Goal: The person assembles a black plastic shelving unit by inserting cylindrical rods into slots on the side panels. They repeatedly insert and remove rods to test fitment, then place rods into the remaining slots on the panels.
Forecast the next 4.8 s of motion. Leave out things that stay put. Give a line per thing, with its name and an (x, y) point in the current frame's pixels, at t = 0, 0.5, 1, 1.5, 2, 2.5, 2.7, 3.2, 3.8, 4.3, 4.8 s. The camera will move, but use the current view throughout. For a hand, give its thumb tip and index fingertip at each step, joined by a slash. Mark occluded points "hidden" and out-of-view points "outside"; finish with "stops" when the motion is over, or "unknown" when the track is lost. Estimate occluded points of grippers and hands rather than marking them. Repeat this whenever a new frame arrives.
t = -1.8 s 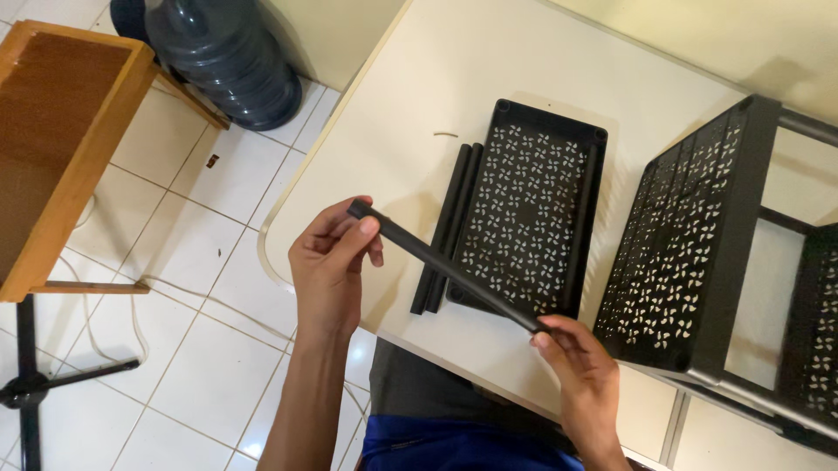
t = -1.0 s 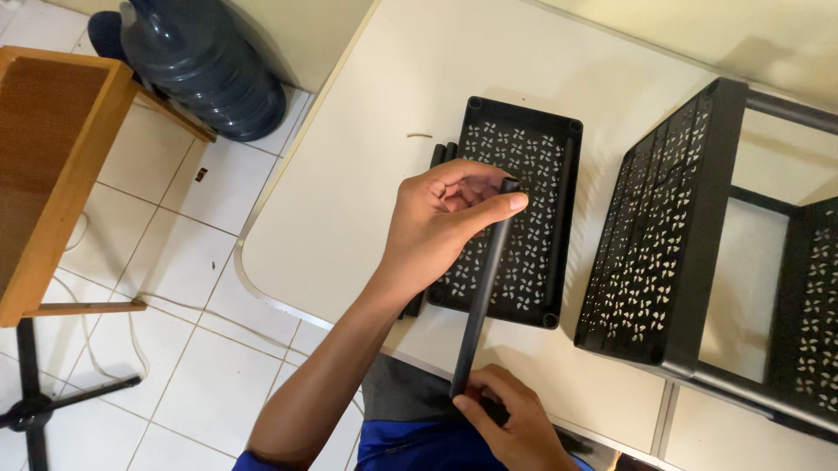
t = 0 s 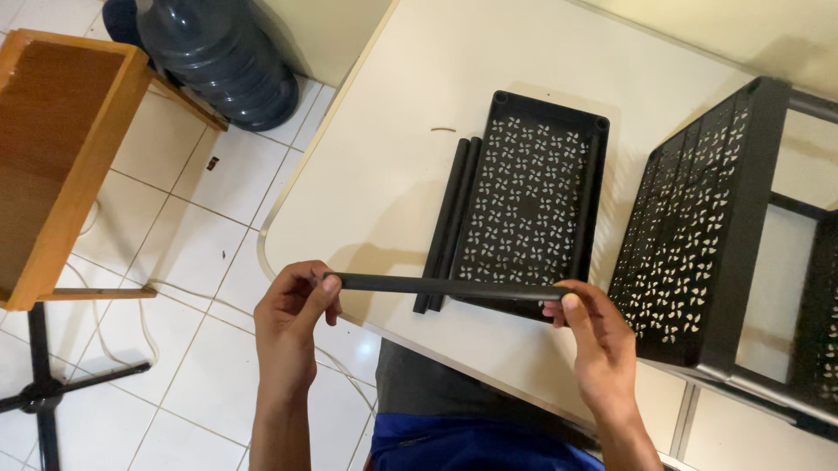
black plastic rod: (445, 287) (471, 283) (485, 272) (486, 272) (450, 277) (453, 288) (456, 286) (500, 275) (554, 244) (552, 226) (563, 209)
left hand: (333, 279)/(333, 276) (384, 350)/(384, 359) (456, 387)/(453, 393) (453, 384)/(458, 385) (331, 305)/(337, 312) (338, 251)/(342, 265) (359, 217)/(363, 228) (511, 167)/(502, 179) (566, 193)/(560, 165) (547, 249)/(537, 212) (553, 240)/(546, 214)
right hand: (569, 300)/(559, 286) (576, 204)/(556, 206) (521, 155)/(512, 168) (521, 155)/(519, 168) (573, 243)/(563, 236) (575, 320)/(572, 308) (556, 352)/(557, 337) (495, 398)/(502, 381) (517, 367)/(527, 358) (520, 330)/(535, 325) (523, 310)/(541, 289)

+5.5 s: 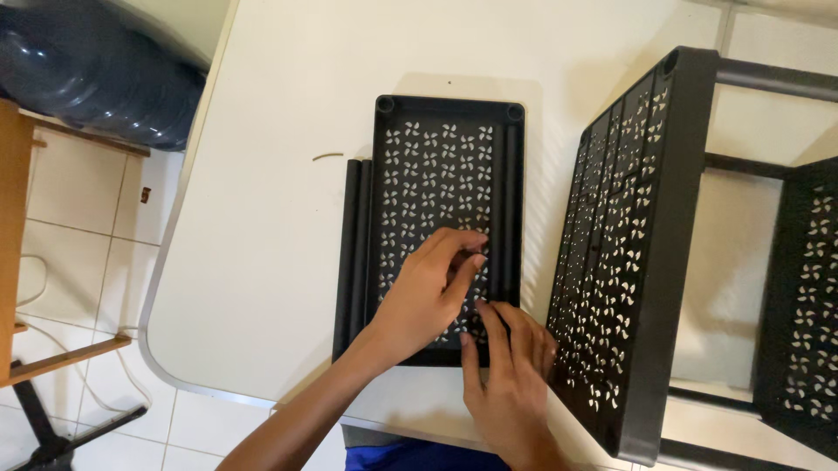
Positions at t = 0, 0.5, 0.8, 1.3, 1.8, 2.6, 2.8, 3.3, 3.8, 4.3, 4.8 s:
black plastic rod: (346, 259) (346, 259) (346, 259) (336, 277) (404, 306) (417, 343) (413, 344) (366, 364) (369, 360) (403, 359) (423, 374)
left hand: (479, 258)/(484, 241) (355, 321)/(340, 297) (370, 347)/(350, 327) (366, 350)/(356, 345) (408, 405)/(403, 389) (438, 438)/(434, 407) (408, 431)/(408, 406) (268, 383)/(245, 362) (263, 331)/(231, 306) (385, 272)/(340, 226) (450, 280)/(409, 228)
right hand: (468, 337)/(482, 303) (421, 363)/(418, 327) (399, 362)/(391, 334) (400, 362)/(393, 331) (432, 286)/(437, 243) (421, 256)/(419, 206) (436, 256)/(434, 202) (489, 324)/(494, 279) (503, 370)/(506, 324) (448, 433)/(452, 379) (430, 443)/(439, 384)

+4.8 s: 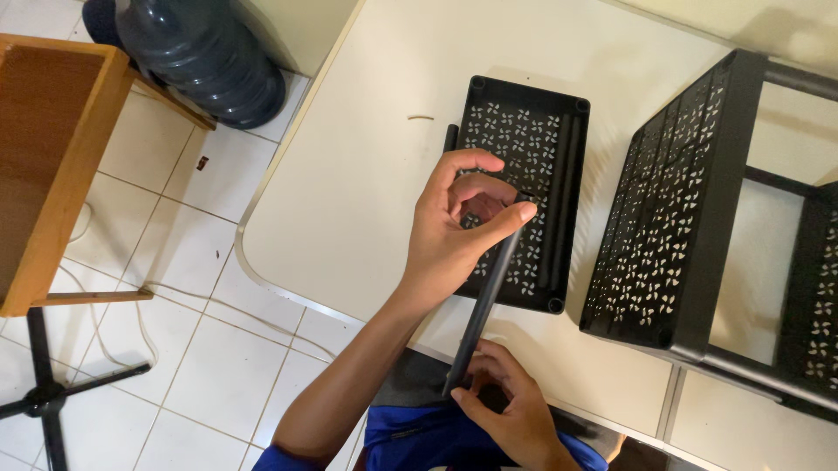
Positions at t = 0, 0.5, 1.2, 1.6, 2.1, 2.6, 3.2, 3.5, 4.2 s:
black plastic rod: (487, 297) (459, 266) (435, 286) (461, 284) (499, 282) (549, 243) (543, 212) stops
left hand: (528, 214)/(499, 168) (423, 187)/(390, 147) (322, 271)/(293, 242) (369, 357)/(353, 328) (448, 394)/(438, 354) (513, 369)/(512, 322) (526, 314)/(516, 279) (525, 312)/(516, 277) (488, 283)/(478, 259)
right hand: (456, 396)/(469, 345) (504, 366)/(516, 314) (549, 316)/(564, 278) (558, 233)/(576, 201) (544, 191)/(553, 160) (600, 155)/(588, 125) (590, 154)/(555, 128) (593, 163)/(551, 129) (534, 186)/(509, 150)

